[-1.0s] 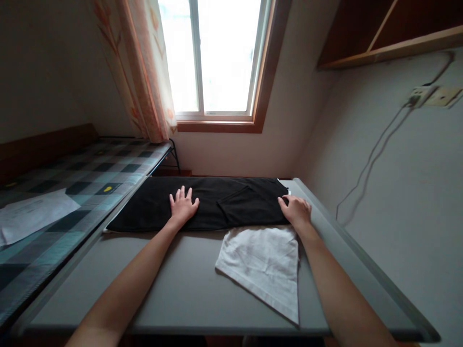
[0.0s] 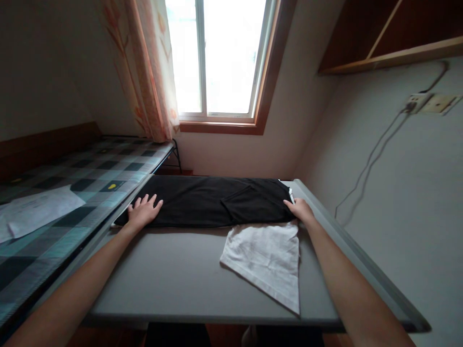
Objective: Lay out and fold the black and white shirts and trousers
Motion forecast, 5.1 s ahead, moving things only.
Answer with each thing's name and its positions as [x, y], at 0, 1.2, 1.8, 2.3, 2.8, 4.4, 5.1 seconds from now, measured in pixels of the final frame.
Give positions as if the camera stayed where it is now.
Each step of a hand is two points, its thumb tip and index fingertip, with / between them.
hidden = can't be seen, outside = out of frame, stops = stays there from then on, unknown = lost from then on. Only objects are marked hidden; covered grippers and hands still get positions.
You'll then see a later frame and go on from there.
black T-shirt with pink print: [213, 201] [219, 204] [214, 212] stops
white T-shirt: [265, 255] [278, 259] [276, 282] [276, 289] [247, 247] stops
left hand: [161, 201]/[155, 195] [147, 205]/[144, 196] unknown

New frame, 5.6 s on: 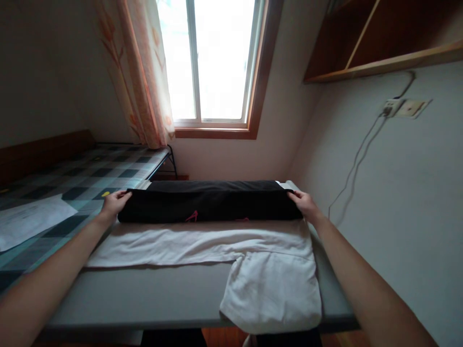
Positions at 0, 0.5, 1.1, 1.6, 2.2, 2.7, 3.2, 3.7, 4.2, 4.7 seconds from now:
right hand: [285, 191]/[281, 193] [280, 193]/[281, 192] [279, 198]/[282, 195] [267, 200]/[267, 198] [276, 196]/[275, 190] [272, 198]/[272, 194] [276, 197]/[276, 196] [276, 196]/[278, 195] [245, 201]/[243, 195] [244, 206]/[247, 197]

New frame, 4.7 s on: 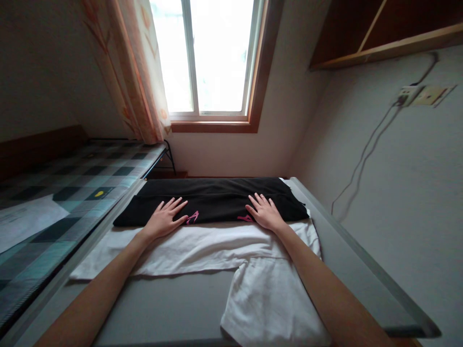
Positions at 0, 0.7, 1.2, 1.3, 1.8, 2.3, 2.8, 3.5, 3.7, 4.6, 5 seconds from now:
left hand: [187, 217]/[187, 202] [164, 208]/[163, 197] [159, 206]/[159, 197] [155, 205]/[155, 197] [140, 204]/[141, 198] [138, 204]/[140, 198] [138, 205]/[139, 198] [168, 209]/[170, 199] stops
right hand: [246, 207]/[249, 196] [267, 202]/[270, 194] [278, 201]/[274, 199] [276, 200]/[273, 198] [266, 201]/[266, 196] [266, 202]/[266, 196] [266, 202]/[266, 196] [250, 207]/[247, 201] [265, 199]/[264, 195] [268, 197]/[264, 194] [262, 194]/[264, 195]

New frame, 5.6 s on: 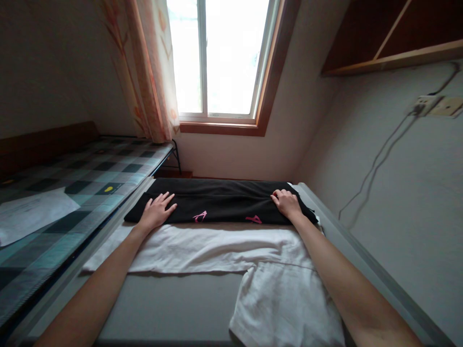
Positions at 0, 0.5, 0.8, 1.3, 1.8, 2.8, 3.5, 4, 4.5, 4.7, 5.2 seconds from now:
left hand: [175, 205]/[174, 195] [166, 198]/[165, 195] [169, 197]/[169, 191] [202, 219]/[206, 205] [197, 226]/[200, 206] [161, 217]/[181, 206] [155, 215]/[174, 203] [125, 217]/[139, 210] [116, 219]/[129, 216] [110, 216]/[122, 212] unknown
right hand: [272, 196]/[274, 196] [278, 207]/[278, 200] [276, 206]/[274, 201] [240, 232]/[234, 216] [271, 216]/[272, 204] [311, 225]/[293, 202] [314, 225]/[306, 222] [314, 223]/[308, 221] [322, 228]/[317, 228] [328, 225]/[324, 224] [334, 244]/[330, 244]

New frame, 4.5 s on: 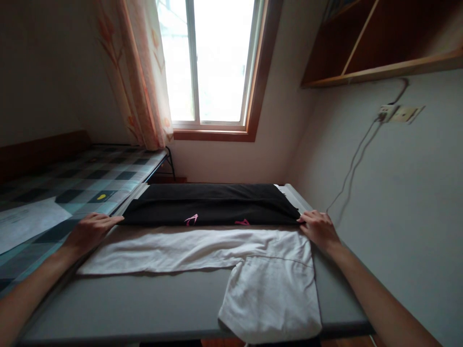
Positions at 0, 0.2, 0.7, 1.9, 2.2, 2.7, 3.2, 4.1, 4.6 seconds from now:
right hand: [303, 223]/[299, 224] [307, 220]/[304, 220] [313, 237]/[309, 237] [265, 211]/[268, 213] [266, 211]/[268, 213] [267, 211]/[268, 213] [260, 197]/[261, 196] [260, 183]/[265, 182] [266, 183]/[268, 182]

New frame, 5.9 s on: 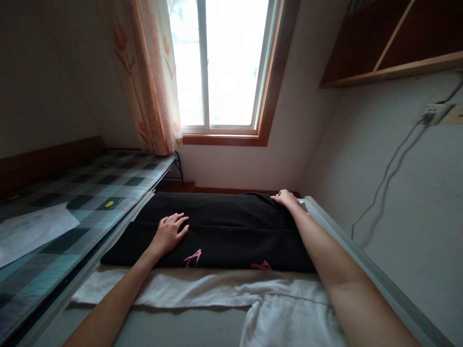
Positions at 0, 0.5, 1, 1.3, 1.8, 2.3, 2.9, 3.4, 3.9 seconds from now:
right hand: [271, 196]/[275, 197] [278, 173]/[276, 176] [261, 181]/[265, 194] [252, 192]/[256, 183] [246, 191]/[246, 191] unknown

